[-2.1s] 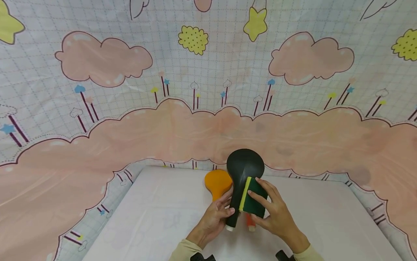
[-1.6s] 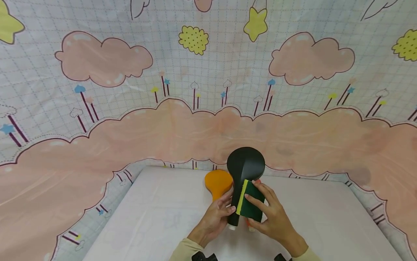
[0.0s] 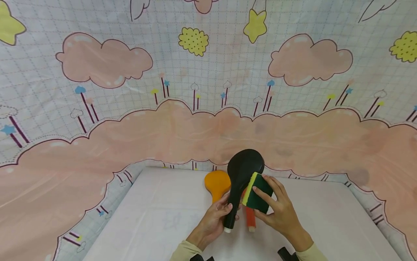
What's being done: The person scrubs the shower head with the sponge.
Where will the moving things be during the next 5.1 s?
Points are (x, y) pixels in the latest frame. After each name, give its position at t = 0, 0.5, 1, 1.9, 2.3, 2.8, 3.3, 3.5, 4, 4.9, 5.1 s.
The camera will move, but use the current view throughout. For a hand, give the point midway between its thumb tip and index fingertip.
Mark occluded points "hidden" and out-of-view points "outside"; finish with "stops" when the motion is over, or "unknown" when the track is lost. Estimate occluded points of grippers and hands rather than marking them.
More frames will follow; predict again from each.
green and yellow sponge: (257, 193) (264, 188) (257, 193) (256, 196) (252, 200) (250, 203) (253, 196) (252, 199) (248, 206) (256, 195) (260, 191)
left hand: (231, 196) (230, 199) (229, 196) (230, 197) (230, 197) (231, 198) (233, 202) (232, 200) (231, 198) (231, 204) (230, 205)
right hand: (249, 199) (255, 193) (249, 198) (246, 202) (244, 206) (241, 209) (244, 202) (243, 205) (238, 213) (247, 200) (252, 198)

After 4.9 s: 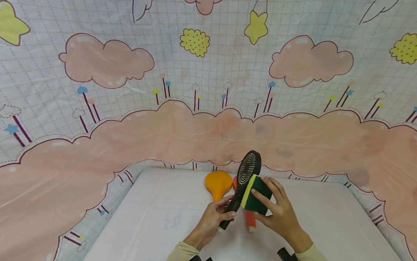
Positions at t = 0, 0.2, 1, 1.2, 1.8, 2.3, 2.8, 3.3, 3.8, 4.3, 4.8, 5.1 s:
black shower head: (243, 183) (243, 184) (241, 189) (242, 188) (242, 191) (241, 192) (244, 190) (242, 196) (244, 198) (243, 192) (243, 192) (241, 188)
green and yellow sponge: (257, 195) (260, 192) (269, 186) (268, 187) (271, 188) (272, 184) (271, 190) (276, 189) (279, 187) (274, 186) stops
left hand: (232, 204) (230, 205) (224, 209) (224, 208) (223, 211) (223, 211) (225, 210) (220, 215) (223, 216) (225, 213) (228, 211) (226, 205)
right hand: (248, 200) (252, 198) (263, 192) (261, 194) (265, 195) (266, 190) (265, 197) (270, 193) (274, 191) (266, 192) (263, 192) (262, 190)

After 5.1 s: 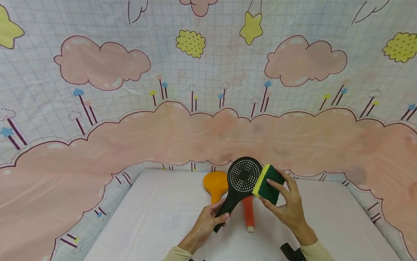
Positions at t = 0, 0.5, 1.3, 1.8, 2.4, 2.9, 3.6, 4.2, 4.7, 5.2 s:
green and yellow sponge: (268, 184) (263, 188) (261, 188) (265, 184) (259, 188) (264, 183) (260, 186) (260, 186) (262, 183) (258, 187)
right hand: (260, 189) (254, 194) (251, 194) (255, 189) (249, 194) (254, 189) (251, 192) (251, 192) (252, 190) (249, 193)

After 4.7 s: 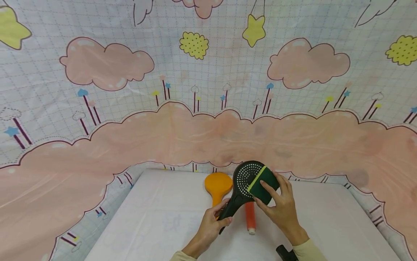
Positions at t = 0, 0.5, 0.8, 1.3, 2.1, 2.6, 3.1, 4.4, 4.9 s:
black shower head: (244, 190) (244, 189) (244, 191) (245, 193) (245, 189) (245, 194) (245, 193) (246, 204) (243, 205)
green and yellow sponge: (264, 185) (260, 189) (262, 186) (263, 185) (259, 188) (263, 184) (259, 187) (258, 183) (255, 186)
left hand: (227, 208) (229, 207) (228, 209) (229, 211) (231, 209) (231, 212) (232, 211) (236, 213) (236, 212)
right hand: (254, 191) (250, 195) (253, 191) (254, 190) (249, 194) (253, 189) (248, 192) (248, 188) (245, 192)

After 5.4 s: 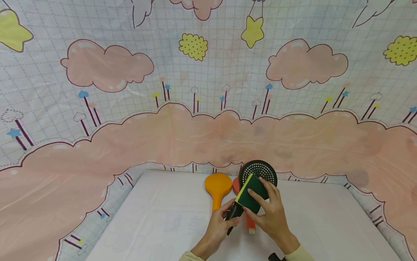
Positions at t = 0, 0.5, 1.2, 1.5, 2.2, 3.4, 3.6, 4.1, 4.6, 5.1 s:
green and yellow sponge: (252, 194) (259, 190) (260, 191) (258, 191) (255, 195) (249, 202) (249, 203) stops
left hand: (234, 208) (233, 208) (234, 204) (233, 203) (233, 203) (231, 196) stops
right hand: (242, 199) (250, 196) (250, 196) (249, 196) (245, 202) (239, 209) (238, 210) stops

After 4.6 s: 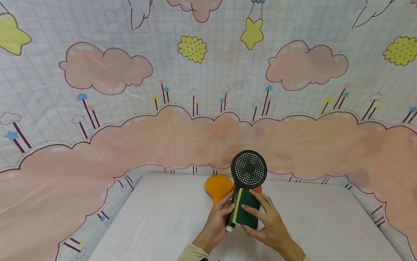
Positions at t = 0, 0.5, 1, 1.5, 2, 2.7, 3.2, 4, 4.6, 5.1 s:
black shower head: (244, 181) (245, 182) (245, 186) (245, 184) (244, 185) (241, 184) (241, 184) (238, 185) (245, 186) (254, 190)
green and yellow sponge: (246, 209) (247, 208) (247, 212) (249, 212) (247, 212) (245, 212) (246, 208) (245, 215) (264, 214) (284, 214)
left hand: (230, 196) (231, 197) (231, 200) (235, 200) (232, 198) (230, 197) (230, 199) (230, 197) (237, 198) (248, 204)
right hand: (237, 215) (237, 216) (237, 220) (239, 220) (237, 220) (236, 221) (236, 215) (235, 222) (255, 220) (274, 218)

